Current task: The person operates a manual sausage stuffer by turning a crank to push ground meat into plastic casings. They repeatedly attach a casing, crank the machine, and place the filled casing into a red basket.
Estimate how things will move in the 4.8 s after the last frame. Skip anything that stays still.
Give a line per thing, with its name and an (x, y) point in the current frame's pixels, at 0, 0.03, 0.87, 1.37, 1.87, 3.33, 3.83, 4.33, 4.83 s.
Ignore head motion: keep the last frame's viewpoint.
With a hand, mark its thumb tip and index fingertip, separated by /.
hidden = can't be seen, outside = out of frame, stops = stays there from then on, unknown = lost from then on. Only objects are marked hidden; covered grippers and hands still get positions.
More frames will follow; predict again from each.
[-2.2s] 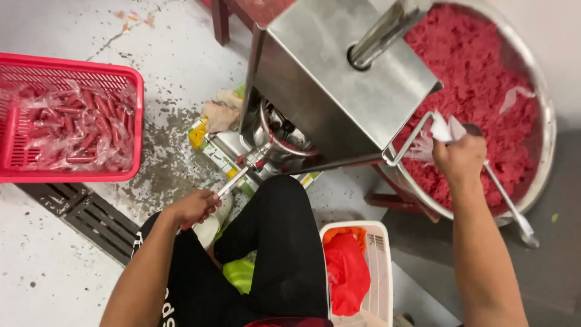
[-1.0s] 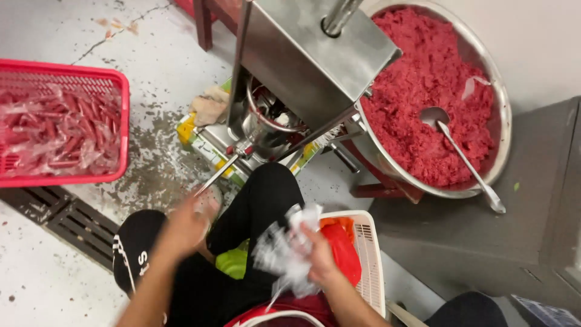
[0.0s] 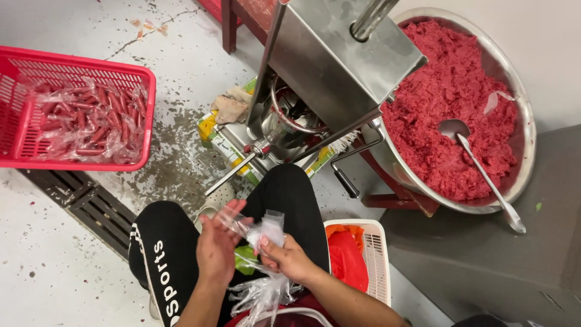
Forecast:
metal crank with black handle: (347, 155) (347, 155) (347, 155) (344, 158) (451, 109) (417, 180) (342, 167) stops
bundle of clear plastic casings: (267, 259) (266, 259) (337, 238) (345, 188) (516, 100) (463, 215) (359, 221) (294, 235) (277, 245)
single clear plastic casing: (232, 223) (232, 225) (191, 199) (227, 180) (242, 167) (109, 131) hidden hidden hidden
left hand: (201, 216)/(235, 202) (205, 218)/(236, 202) (189, 197)/(185, 192) (238, 178)/(232, 176) (238, 173)/(237, 181) (132, 145)/(113, 138) (270, 226)/(273, 211) (286, 239)/(283, 217) (255, 229)/(266, 215)
right hand: (262, 240)/(258, 255) (261, 240)/(258, 255) (343, 215)/(338, 230) (326, 196)/(343, 196) (496, 91)/(511, 91) (446, 195)/(430, 208) (349, 206)/(350, 211) (284, 222)/(283, 226) (265, 233)/(266, 242)

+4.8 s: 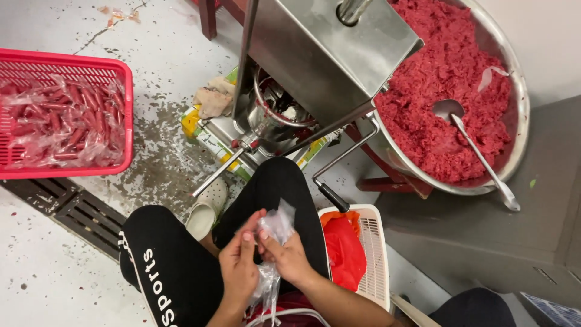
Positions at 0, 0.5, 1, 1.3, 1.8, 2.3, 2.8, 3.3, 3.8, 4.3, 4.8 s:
metal crank with black handle: (336, 161) (336, 161) (336, 161) (337, 160) (336, 161) (336, 159) (337, 160) (336, 162) (338, 176) stops
bundle of clear plastic casings: (273, 245) (304, 255) (325, 238) (342, 226) (350, 208) (342, 206) (341, 202) (324, 205) (322, 226) (319, 221) (318, 219)
single clear plastic casing: hidden (182, 195) (185, 214) (182, 213) (188, 215) (183, 213) (179, 214) (192, 207) (191, 207) (196, 203) (195, 213)
left hand: (248, 233)/(259, 217) (184, 191)/(176, 184) (188, 200)/(185, 194) (181, 202)/(180, 194) (199, 200)/(196, 191) (184, 203)/(181, 193) (177, 202)/(176, 193) (205, 194)/(201, 189) (196, 198)/(196, 187) (208, 182)/(208, 179) (196, 196)/(193, 195)
right hand: (260, 233)/(262, 243) (303, 239)/(300, 222) (326, 221)/(321, 220) (341, 207)/(339, 212) (343, 197)/(349, 196) (337, 201)/(342, 198) (333, 202)/(342, 196) (318, 211)/(330, 202) (316, 241)/(326, 213) (310, 233)/(321, 212) (309, 231)/(317, 210)

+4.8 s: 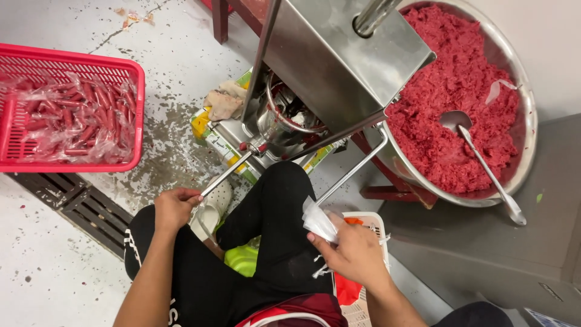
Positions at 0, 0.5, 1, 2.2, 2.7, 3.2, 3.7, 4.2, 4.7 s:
metal crank with black handle: (343, 180) (343, 179) (344, 176) (342, 167) stops
bundle of clear plastic casings: (322, 224) (321, 221) (321, 221) (288, 279) (245, 269) (250, 266) (249, 260) (247, 266) (245, 261)
single clear plastic casing: (200, 213) (199, 201) (201, 213) (213, 257) (220, 263) (218, 266) (210, 262) stops
left hand: (202, 196)/(199, 195) (207, 185)/(204, 190) (203, 197)/(200, 193) (210, 239)/(215, 234) (215, 258)/(218, 257) (209, 259)/(212, 261) (195, 260)/(197, 262) (197, 261)/(200, 263) (194, 265)/(198, 264)
right hand: (313, 236)/(322, 215) (310, 232)/(324, 207) (309, 231)/(323, 206) (285, 268)/(290, 259) (226, 263)/(230, 258) (230, 258)/(233, 252) (237, 247)/(234, 246) (234, 255)/(235, 258) (224, 263)/(229, 250)

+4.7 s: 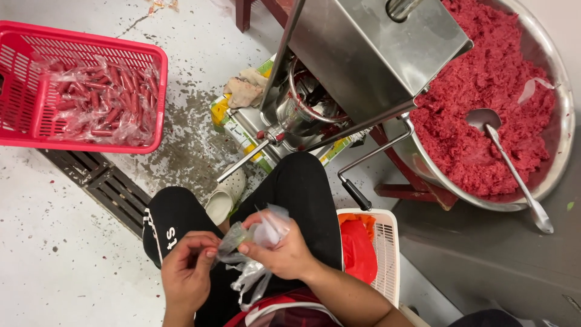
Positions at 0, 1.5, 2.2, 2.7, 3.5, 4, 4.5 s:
bundle of clear plastic casings: (261, 245) (261, 259) (266, 271) (285, 230) (336, 230) (374, 182) (348, 192)
single clear plastic casing: (231, 243) (238, 260) (240, 263) (221, 215) (217, 186) (234, 183) (217, 190)
left hand: (212, 245)/(215, 245) (235, 263)/(244, 258) (242, 265)/(248, 256) (225, 211)/(226, 211) (218, 183)/(214, 182) (242, 165)/(236, 168) (222, 180)/(221, 180)
right hand: (242, 246)/(246, 234) (239, 275)/(244, 264) (243, 274)/(243, 260) (270, 230)/(267, 212) (329, 222)/(329, 212) (355, 186)/(369, 184) (339, 197)/(354, 203)

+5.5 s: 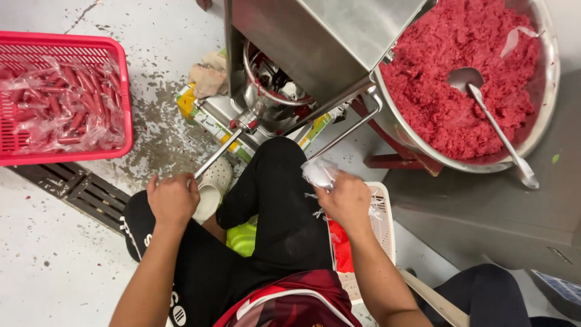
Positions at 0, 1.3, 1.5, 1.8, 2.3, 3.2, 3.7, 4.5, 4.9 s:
bundle of clear plastic casings: (322, 176) (248, 244) (229, 247) (241, 245) (257, 257) (251, 266) (250, 274) (280, 219) (318, 226)
single clear plastic casing: (194, 184) (206, 258) (208, 266) (209, 262) (205, 278) (217, 268) (222, 279) (189, 198) (189, 190)
left hand: (193, 182)/(191, 179) (189, 217)/(199, 221) (193, 224)/(203, 227) (191, 229)/(199, 233) (179, 245)/(206, 245) (208, 265)/(226, 251) (221, 280)/(235, 274) (197, 202)/(188, 191) (197, 192)/(185, 184)
right hand: (313, 183)/(331, 187) (229, 255)/(229, 239) (217, 255)/(217, 233) (223, 246)/(231, 248) (228, 275)/(222, 265) (227, 285)/(221, 267) (232, 302)/(223, 277) (271, 204)/(265, 191) (316, 213)/(310, 202)

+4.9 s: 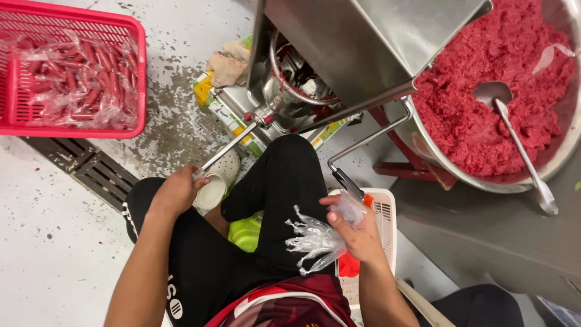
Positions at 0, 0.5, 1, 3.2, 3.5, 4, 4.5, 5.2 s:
metal crank with black handle: (357, 144) (357, 144) (356, 154) (464, 126) (361, 150) (356, 155) stops
bundle of clear plastic casings: (329, 227) (334, 220) (333, 197) (547, 181) (338, 207) (286, 237) (273, 240) (265, 253)
single clear plastic casing: (199, 176) (204, 174) (223, 165) (130, 122) hidden hidden hidden hidden
left hand: (207, 179)/(195, 169) (212, 171)/(201, 168) (233, 150)/(219, 151) (159, 139)/(159, 139) (184, 137)/(159, 111) (281, 214)/(288, 195) (242, 199)/(256, 202) (256, 211)/(264, 210)
right hand: (328, 213)/(323, 202) (338, 202)/(338, 195) (329, 205)/(344, 194) (492, 251)/(504, 225) (362, 191)/(349, 201) (286, 223)/(286, 228) (269, 227)/(260, 239) (259, 248)/(250, 257)

